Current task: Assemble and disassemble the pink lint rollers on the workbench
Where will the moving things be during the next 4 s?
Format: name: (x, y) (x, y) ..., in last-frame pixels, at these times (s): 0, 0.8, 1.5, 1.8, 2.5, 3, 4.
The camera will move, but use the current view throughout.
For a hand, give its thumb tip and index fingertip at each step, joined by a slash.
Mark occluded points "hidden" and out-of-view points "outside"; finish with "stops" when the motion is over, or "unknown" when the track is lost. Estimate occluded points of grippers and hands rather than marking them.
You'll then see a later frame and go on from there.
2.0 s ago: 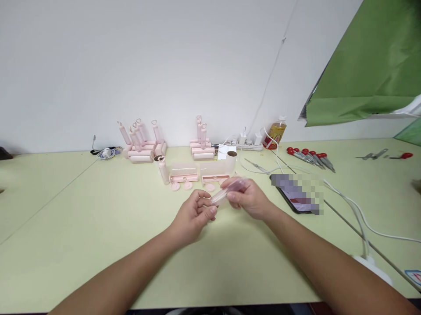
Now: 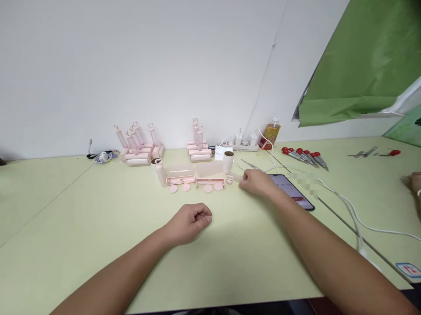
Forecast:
translucent pink roller handle: (238, 178) (239, 167) stops
left hand: (211, 219)/(209, 224) (212, 219)/(209, 224) (212, 219)/(212, 223) (213, 221)/(214, 223) (213, 223)/(215, 223) (213, 223)/(215, 224) (213, 222)/(203, 230)
right hand: (243, 183)/(244, 182) (237, 177)/(239, 177) (210, 193)/(209, 192) (212, 187)/(215, 191) (209, 170)/(204, 164) (208, 174)/(204, 165) (201, 202)/(202, 210)

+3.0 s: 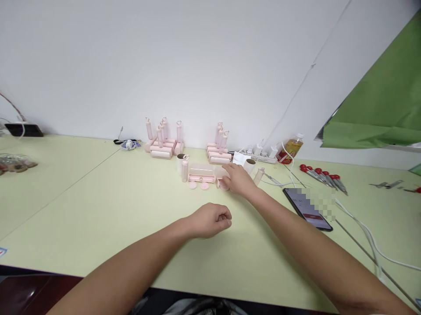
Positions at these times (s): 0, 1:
left hand: (230, 223)/(230, 225) (229, 222)/(218, 228)
right hand: (226, 177)/(222, 168) (218, 202)/(217, 209)

